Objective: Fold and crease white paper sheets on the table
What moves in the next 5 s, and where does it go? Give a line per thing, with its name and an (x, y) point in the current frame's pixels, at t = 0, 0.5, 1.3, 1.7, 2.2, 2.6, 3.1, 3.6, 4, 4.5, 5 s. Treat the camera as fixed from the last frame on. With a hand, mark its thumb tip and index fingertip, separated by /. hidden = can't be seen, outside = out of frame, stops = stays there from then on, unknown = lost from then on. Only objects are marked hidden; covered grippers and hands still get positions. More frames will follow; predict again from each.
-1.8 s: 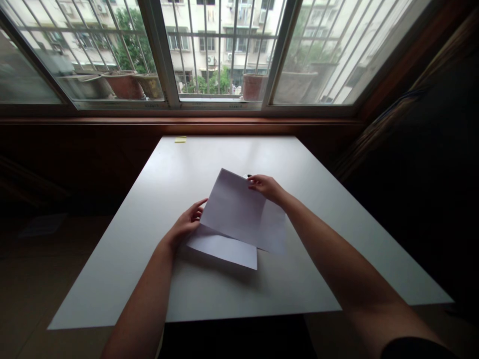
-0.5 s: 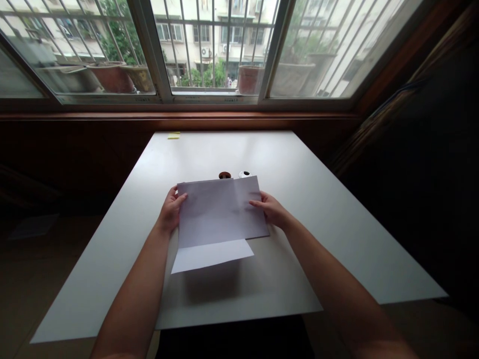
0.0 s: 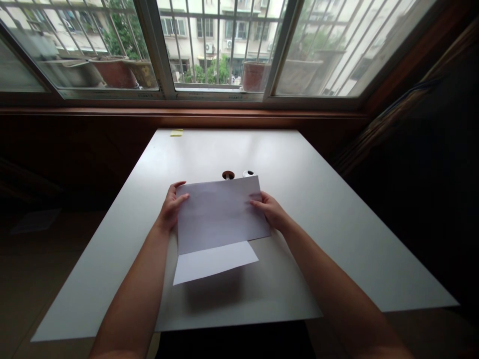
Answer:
left hand: (189, 194)/(184, 182) (190, 195)/(185, 186) (191, 195)/(186, 187) (190, 195)/(185, 188) (191, 194)/(185, 188) (191, 196)/(186, 182) (193, 198)/(192, 186) stops

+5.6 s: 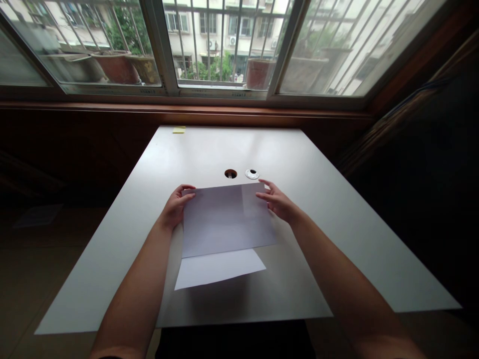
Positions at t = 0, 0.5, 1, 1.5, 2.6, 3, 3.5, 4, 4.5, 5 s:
left hand: (195, 195)/(193, 189) (196, 195)/(194, 189) (198, 194)/(196, 183) (197, 193)/(196, 183) (197, 195)/(195, 191) (198, 196)/(196, 189) (198, 199)/(197, 189) (192, 239)/(213, 235) (188, 266)/(202, 257) (197, 259)/(200, 258)
right hand: (257, 194)/(257, 182) (234, 190)/(230, 186) (229, 192)/(227, 193) (232, 190)/(229, 192) (236, 192)/(233, 189) (239, 213)/(234, 213) (240, 219)/(234, 218) (242, 221)/(234, 219) (244, 223)/(235, 220) (246, 225)/(236, 221)

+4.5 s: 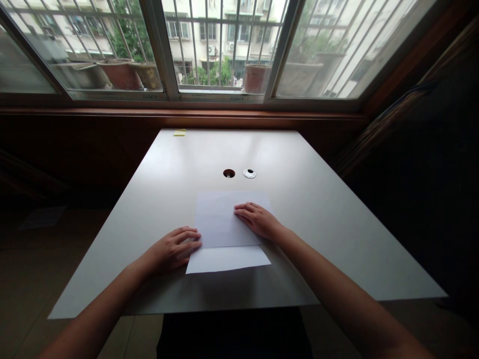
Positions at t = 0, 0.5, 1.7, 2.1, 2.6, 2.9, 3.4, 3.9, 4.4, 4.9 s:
left hand: (191, 256)/(204, 247) (199, 248)/(201, 249) (202, 244)/(200, 247) (202, 245)/(200, 248) (200, 240)/(196, 246) (197, 239)/(193, 245) (195, 241)/(197, 238) (214, 254)/(229, 242) (235, 272)/(242, 247) (210, 269)/(218, 246)
right hand: (241, 217)/(233, 215) (244, 219)/(234, 215) (266, 257)/(257, 245) (260, 256)/(253, 245) (254, 243)/(259, 245) stops

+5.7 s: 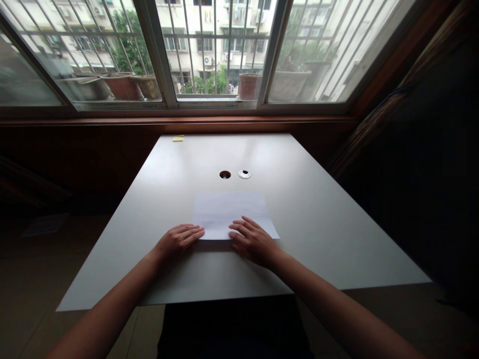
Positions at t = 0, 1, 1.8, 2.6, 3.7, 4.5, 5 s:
white paper sheets: (232, 216) (225, 196) (226, 229) (224, 229) (227, 231) (233, 237) (231, 236)
left hand: (195, 241)/(207, 235) (175, 213)/(173, 197) (192, 212)/(192, 214) (197, 209)/(193, 204) (194, 208)/(189, 197) (207, 200)/(208, 202) (208, 196)/(206, 190)
right hand: (235, 245)/(228, 238) (252, 201)/(249, 203) (246, 207)/(246, 209) (241, 210)/(241, 213) (244, 210)/(245, 212) (242, 211)/(248, 211) (238, 209)/(242, 209)

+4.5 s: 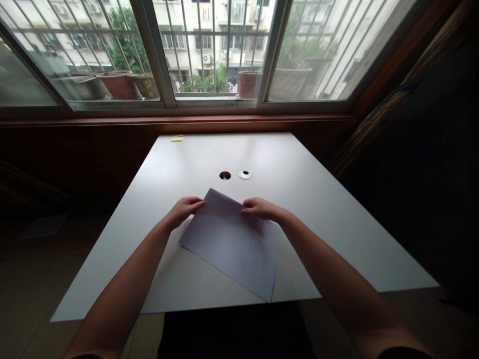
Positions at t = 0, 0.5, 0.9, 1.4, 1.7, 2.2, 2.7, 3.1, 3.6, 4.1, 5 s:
left hand: (206, 204)/(207, 205) (207, 199)/(205, 192) (209, 199)/(210, 199) (206, 197)/(205, 202) (206, 196)/(207, 196) (226, 205)/(227, 207) (219, 207)/(218, 209) (199, 208)/(197, 211) (212, 208)/(212, 209) stops
right hand: (242, 214)/(249, 214) (239, 212)/(243, 212) (236, 213)/(239, 213) (237, 213)/(241, 213) (237, 213)/(241, 213) (236, 213)/(238, 213) (237, 213)/(239, 213) (237, 213)/(239, 213) (237, 213)/(238, 213) (225, 210)/(224, 210) (261, 204)/(262, 206)

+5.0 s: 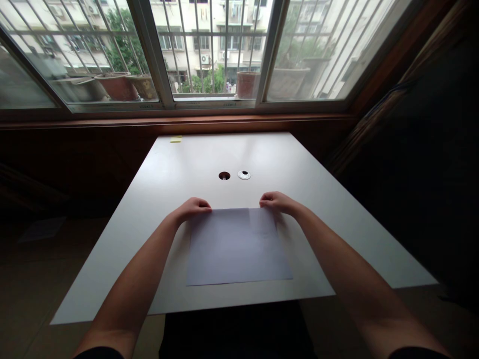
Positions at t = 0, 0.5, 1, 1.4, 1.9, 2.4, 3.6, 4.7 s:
white paper sheets: (237, 244) (235, 245) (236, 243) (236, 243) (237, 243) (240, 238) (225, 223) (224, 226)
left hand: (212, 210)/(210, 213) (211, 210)/(210, 213) (211, 210)/(210, 212) (211, 210)/(210, 212) (212, 209)/(211, 212) (204, 205)/(204, 208) (188, 253)/(198, 254) (200, 215)/(195, 202)
right hand: (260, 204)/(261, 206) (242, 209)/(242, 210) (252, 203)/(252, 207) (250, 202)/(250, 208) (247, 210)/(247, 209) (251, 207)/(251, 207) (254, 247)/(249, 246) (250, 251)/(243, 244)

